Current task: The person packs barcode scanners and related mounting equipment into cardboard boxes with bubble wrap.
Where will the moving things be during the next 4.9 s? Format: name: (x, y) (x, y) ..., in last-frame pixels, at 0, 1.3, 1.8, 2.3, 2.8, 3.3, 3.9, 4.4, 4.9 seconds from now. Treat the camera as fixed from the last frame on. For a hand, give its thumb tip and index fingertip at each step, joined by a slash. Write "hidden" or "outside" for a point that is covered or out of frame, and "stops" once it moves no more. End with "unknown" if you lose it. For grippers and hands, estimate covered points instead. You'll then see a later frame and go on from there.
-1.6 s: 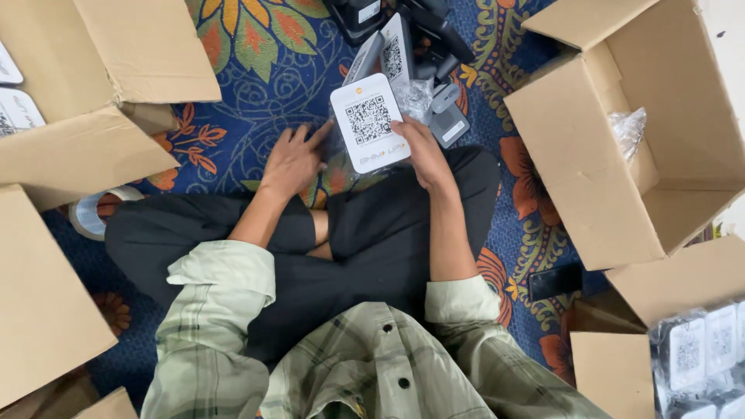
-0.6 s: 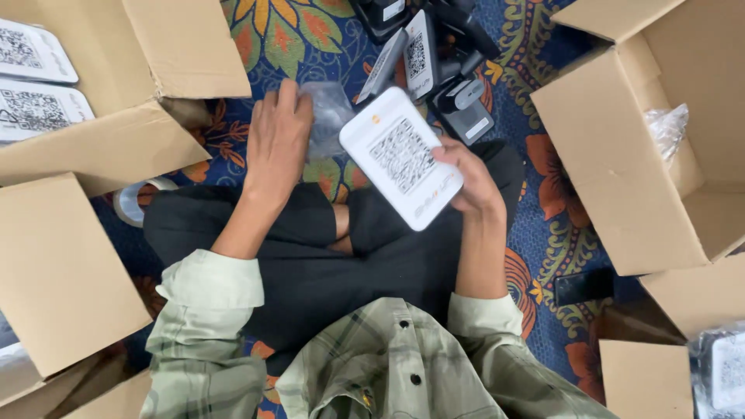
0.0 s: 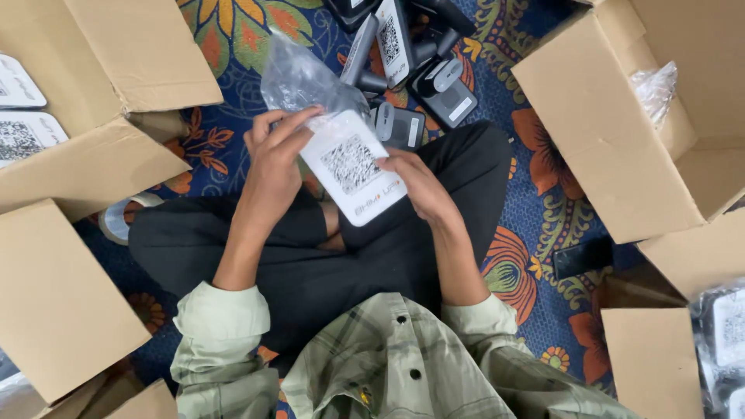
black QR code stand with white face: (352, 166) (308, 155) (338, 136) (345, 132) (326, 133) (288, 126) (290, 159) (306, 163) (313, 139)
clear plastic bag: (303, 81) (286, 145) (346, 138) (348, 132) (323, 127) (289, 128) (292, 162) (303, 157) (313, 135)
left hand: (299, 151)/(311, 138) (272, 125)/(274, 138) (291, 88)/(295, 115) (282, 153)/(323, 147) (312, 145)/(321, 139) (302, 157)/(303, 168) (252, 131)/(236, 142) (281, 117)/(281, 131) (283, 133)/(274, 126)
right hand: (384, 162)/(371, 155) (335, 145)/(336, 149) (315, 148)/(320, 151) (317, 145)/(326, 150) (327, 122)/(331, 134) (347, 171)/(350, 172) (300, 158)/(310, 164) (314, 139)/(301, 135) (351, 114)/(344, 119)

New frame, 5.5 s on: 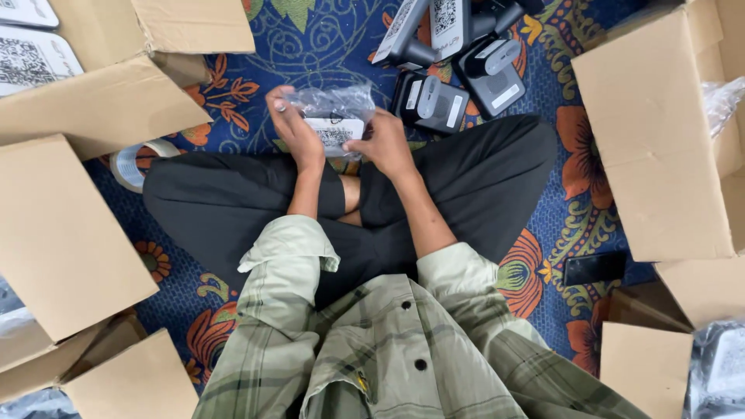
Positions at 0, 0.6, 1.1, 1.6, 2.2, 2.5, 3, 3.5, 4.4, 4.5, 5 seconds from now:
black QR code stand with white face: (333, 130) (320, 105) (296, 62) (317, 70) (335, 93) (339, 83) (345, 69) (353, 75) (343, 81) (346, 82) (357, 97)
clear plastic bag: (333, 116) (323, 98) (306, 71) (317, 77) (328, 91) (340, 84) (345, 71) (346, 79) (344, 74) (346, 76) (357, 87)
left hand: (276, 101)/(292, 91) (336, 109)/(277, 95) (316, 94)/(291, 79) (324, 98)/(310, 89) (351, 130)/(322, 82) (351, 146)/(345, 113) (365, 95)/(315, 42) (378, 134)/(369, 126) (288, 82)/(305, 86) (326, 73)/(297, 51) (370, 129)/(323, 35)
right hand: (346, 149)/(353, 120) (343, 134)/(354, 99) (341, 129)/(351, 77) (334, 112)/(348, 77) (349, 116)/(342, 104) (358, 111)/(351, 102) (359, 96)/(352, 98) (412, 63)/(348, 91) (365, 79)/(357, 78) (363, 87)/(354, 87) (387, 52)/(385, 58)

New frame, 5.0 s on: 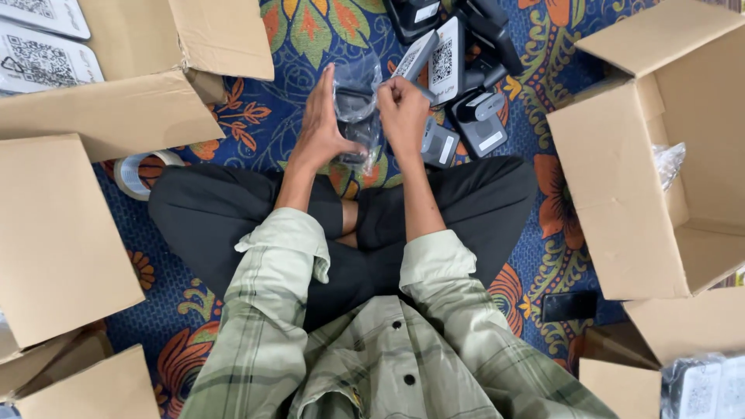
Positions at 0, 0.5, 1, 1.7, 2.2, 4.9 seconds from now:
black QR code stand with white face: (355, 122) (351, 146) (348, 92) (322, 93) (353, 117) outside
clear plastic bag: (356, 114) (350, 134) (350, 95) (328, 101) (347, 115) outside
left hand: (366, 152)/(330, 67) (365, 105)/(348, 106) (296, 108)/(333, 142) (294, 105)/(323, 82) (325, 123)/(350, 113) unknown
right hand: (384, 85)/(381, 91) (343, 146)/(364, 78) (354, 107)/(356, 99) (385, 118)/(379, 111) (381, 114)/(371, 105) outside

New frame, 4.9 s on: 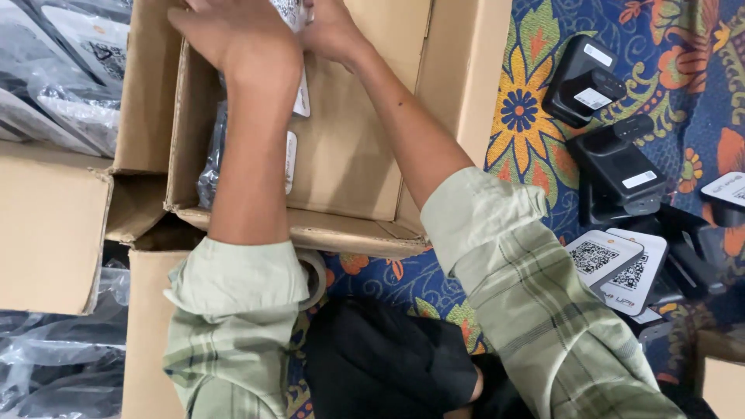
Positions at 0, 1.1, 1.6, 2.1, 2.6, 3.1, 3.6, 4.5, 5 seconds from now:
black QR code stand with white face: (286, 16) outside (409, 92) stops
clear plastic bag: (289, 16) outside (414, 96) stops
black QR code stand with white face: (582, 81) (582, 81) (568, 128) (555, 172) (654, 312) outside outside (702, 375) (573, 341)
clear plastic bag: outside outside outside outside outside outside (722, 399) outside outside

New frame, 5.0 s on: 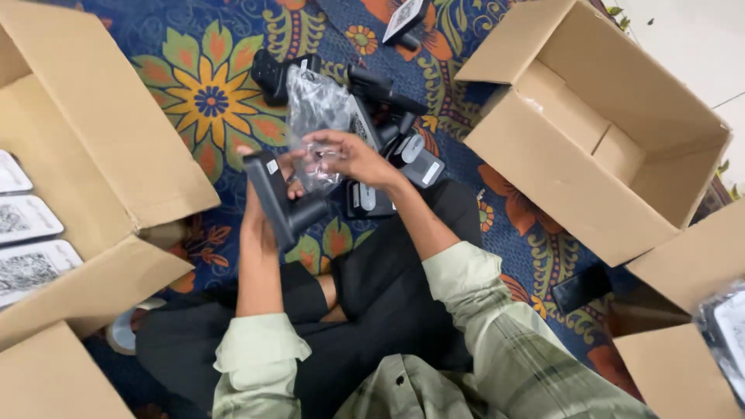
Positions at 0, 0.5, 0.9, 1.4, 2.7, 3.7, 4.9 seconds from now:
black QR code stand with white face: (279, 201) (286, 235) (300, 228) (279, 222) (291, 257) (287, 220) (273, 227)
clear plastic bag: (318, 126) (310, 143) (291, 151) (217, 171) (242, 183) (225, 213) (273, 200)
left hand: (243, 151)/(296, 153) (229, 182)/(280, 174) (282, 178)/(272, 167) (227, 186)/(221, 172) (228, 263)/(232, 220) (269, 279)/(271, 253) (256, 238)/(251, 237)
right hand: (320, 166)/(305, 138) (333, 130)/(338, 110) (312, 173)/(302, 137) (297, 235)/(295, 207) (294, 237)/(285, 254) (301, 206)/(288, 219) (305, 226)/(303, 218)

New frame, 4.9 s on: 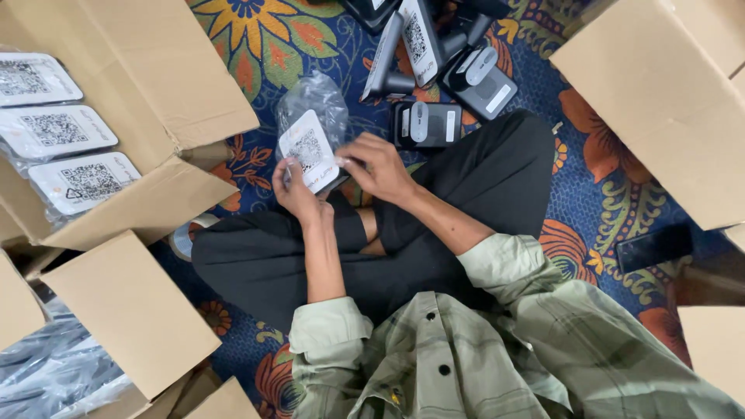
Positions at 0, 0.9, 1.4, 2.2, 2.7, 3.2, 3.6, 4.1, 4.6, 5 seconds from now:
black QR code stand with white face: (310, 152) (312, 144) (326, 128) (349, 148) (359, 161) (345, 172) (339, 149) (307, 131) (320, 136) (328, 91)
clear plastic bag: (312, 122) (311, 137) (326, 132) (349, 148) (359, 155) (347, 169) (326, 129) (323, 145) (331, 146) (324, 109)
left hand: (291, 160)/(287, 158) (257, 108)/(262, 143) (299, 109)/(305, 101) (309, 119)/(329, 127) (335, 127)/(345, 138) (344, 130)/(331, 128) (303, 109)/(293, 113) (331, 188)/(325, 192) (313, 146)/(291, 141) (267, 138)/(287, 124)
right hand: (343, 159)/(342, 149) (339, 121)/(347, 103) (352, 129)/(349, 114) (345, 118)/(351, 107) (351, 124)/(352, 114) (345, 131)/(343, 124) (339, 120)/(337, 110) (382, 188)/(375, 179) (354, 174)/(344, 136) (345, 134)/(342, 107)

